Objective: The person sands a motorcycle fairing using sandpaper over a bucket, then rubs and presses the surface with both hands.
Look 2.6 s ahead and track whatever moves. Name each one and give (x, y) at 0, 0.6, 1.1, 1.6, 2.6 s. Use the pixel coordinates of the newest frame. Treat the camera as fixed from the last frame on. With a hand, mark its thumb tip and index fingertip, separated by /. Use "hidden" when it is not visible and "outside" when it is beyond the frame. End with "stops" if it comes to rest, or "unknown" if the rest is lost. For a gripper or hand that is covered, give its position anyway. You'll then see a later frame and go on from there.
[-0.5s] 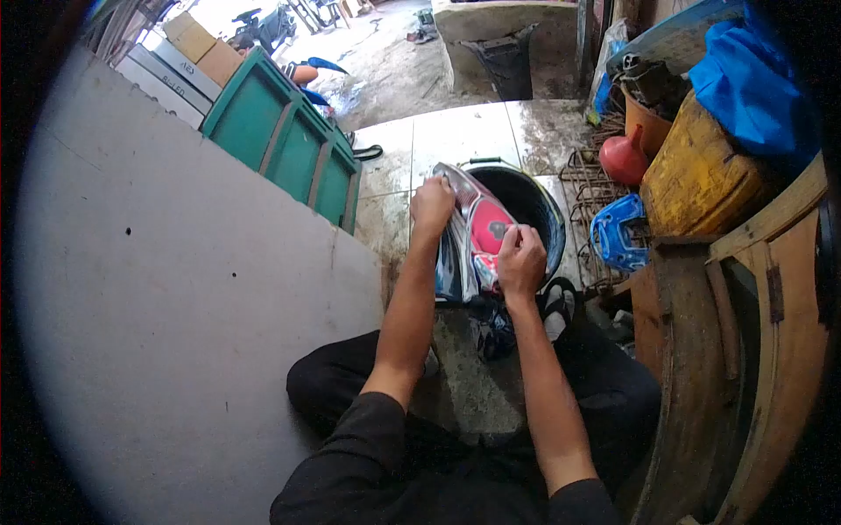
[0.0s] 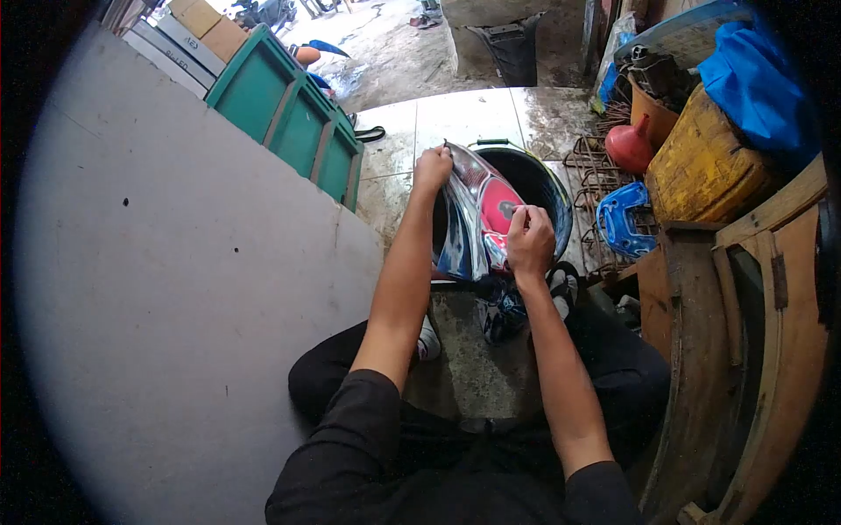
left hand: (447, 149)/(445, 152) (445, 166)/(446, 167) (444, 150)/(445, 149) (443, 156)/(442, 156) (444, 146)/(446, 142)

